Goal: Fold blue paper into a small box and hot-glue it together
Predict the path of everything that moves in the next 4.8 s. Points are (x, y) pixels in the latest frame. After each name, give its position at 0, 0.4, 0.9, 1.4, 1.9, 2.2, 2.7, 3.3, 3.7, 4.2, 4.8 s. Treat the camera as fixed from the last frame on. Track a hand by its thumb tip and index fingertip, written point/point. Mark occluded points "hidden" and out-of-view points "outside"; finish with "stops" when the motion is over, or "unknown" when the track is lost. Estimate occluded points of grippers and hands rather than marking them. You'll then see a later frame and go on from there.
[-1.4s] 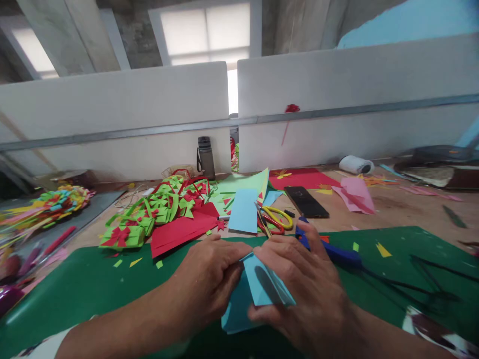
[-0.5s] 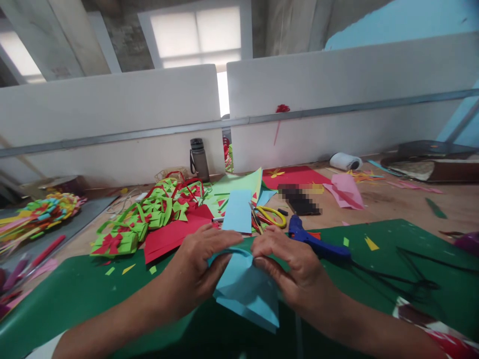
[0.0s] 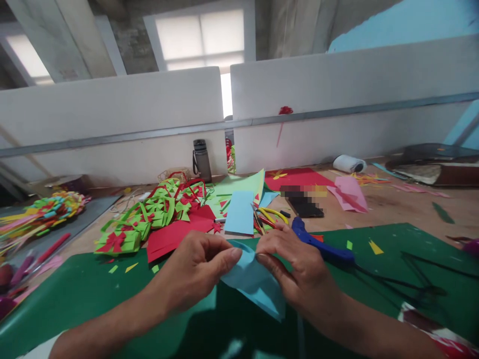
left hand: (241, 249)/(226, 279) (237, 258)/(234, 258) (238, 253)/(238, 250) (242, 259)/(243, 252) (237, 258)/(240, 257) (241, 259)/(242, 260) (234, 257)/(239, 247) (240, 256)/(240, 256) (244, 270)/(243, 245) (242, 262)/(246, 264) (239, 257)/(242, 263)
right hand: (260, 252)/(261, 265) (259, 252)/(257, 265) (262, 254)/(259, 266) (261, 255)/(259, 268) (258, 260)/(254, 268) (252, 261)/(252, 266) (254, 259)/(257, 271) (258, 262)/(258, 273) (259, 259)/(260, 274) (251, 262)/(254, 271) (248, 261)/(252, 272)

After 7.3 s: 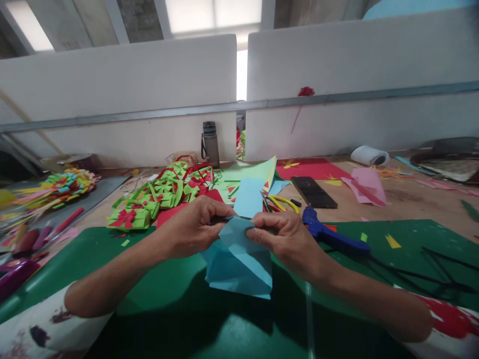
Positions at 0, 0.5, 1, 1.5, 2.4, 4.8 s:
folded blue paper box: (239, 260) (242, 264) (244, 262) (243, 265) (238, 261) (232, 224)
blue hot glue gun: (327, 233) (327, 233) (327, 233) (327, 233) (327, 233) (309, 235)
left hand: (239, 232)/(244, 243) (244, 233)/(244, 242) (243, 232)/(243, 241) (240, 230)/(244, 240) (235, 207)/(236, 209) (231, 237)/(230, 239)
right hand: (245, 232)/(249, 244) (244, 234)/(243, 242) (247, 233)/(249, 243) (251, 232)/(252, 242) (258, 229)/(252, 237) (308, 269)/(299, 259)

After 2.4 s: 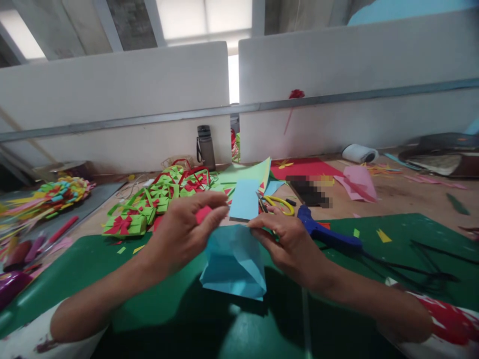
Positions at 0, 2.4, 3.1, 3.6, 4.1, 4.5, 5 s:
folded blue paper box: (234, 262) (228, 226) (233, 233) (233, 235) (233, 236) (234, 235) (231, 238)
blue hot glue gun: (322, 232) (302, 233) (295, 241) (296, 242) (297, 241) (295, 239) (302, 239)
left hand: (228, 209)/(231, 211) (226, 239)/(227, 241) (231, 247)/(230, 250) (231, 243)/(228, 251) (231, 241)/(230, 249) (229, 238)/(230, 246) (230, 237)/(229, 243)
right hand: (252, 230)/(247, 238) (301, 267)/(294, 258) (294, 271)/(305, 278) (294, 270)/(305, 279) (295, 273)/(305, 277) (291, 267)/(287, 262) (300, 264)/(306, 274)

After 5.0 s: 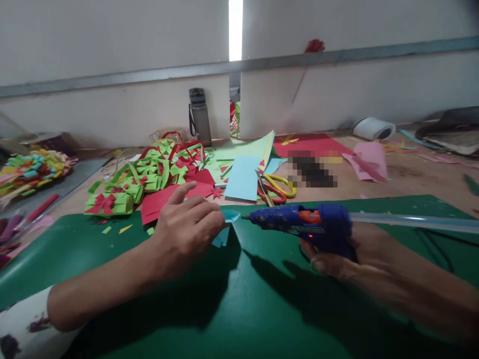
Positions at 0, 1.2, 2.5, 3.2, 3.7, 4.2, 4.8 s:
folded blue paper box: (225, 221) (238, 267) (230, 262) (233, 261) (231, 260) (232, 258) (232, 253)
blue hot glue gun: (313, 224) (328, 226) (339, 232) stops
left hand: (224, 220)/(222, 226) (236, 230)/(225, 240) (223, 219)/(233, 226) (225, 215)/(228, 226) (222, 214)/(225, 225) (221, 218)/(228, 227) (227, 217)/(234, 218)
right hand: (306, 252)/(309, 260) (295, 222)/(283, 207) (230, 220)/(232, 226) (234, 216)/(233, 227) (235, 217)/(233, 227) (235, 223)/(235, 232) (236, 218)/(232, 222)

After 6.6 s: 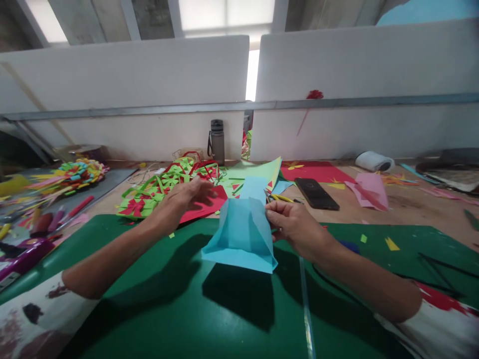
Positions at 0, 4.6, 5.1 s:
folded blue paper box: (242, 235) (228, 275) (228, 275)
blue hot glue gun: (350, 246) (250, 225) (254, 230)
left hand: (205, 180)/(217, 189) (206, 252)/(210, 261) (206, 252)/(211, 260)
right hand: (260, 210)/(264, 215) (260, 244)/(272, 245) (263, 248)/(276, 251)

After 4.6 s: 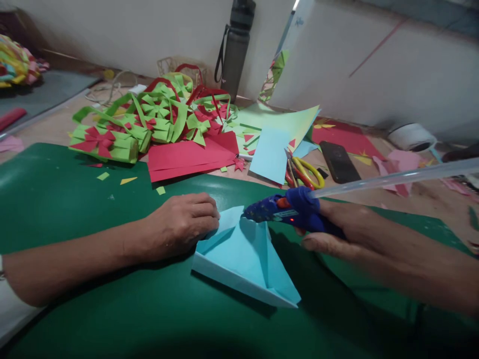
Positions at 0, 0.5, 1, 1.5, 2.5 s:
blue hot glue gun: (293, 209) (296, 216) (292, 216) (297, 211) (343, 212)
left hand: (212, 226)/(216, 234) (212, 226)/(218, 234) (212, 226)/(218, 234) (214, 228)/(218, 234) (218, 244)/(237, 238)
right hand: (300, 237)/(301, 230) (301, 240)/(303, 236) (299, 241)/(308, 238) (301, 235)/(310, 237) (325, 234)/(314, 244)

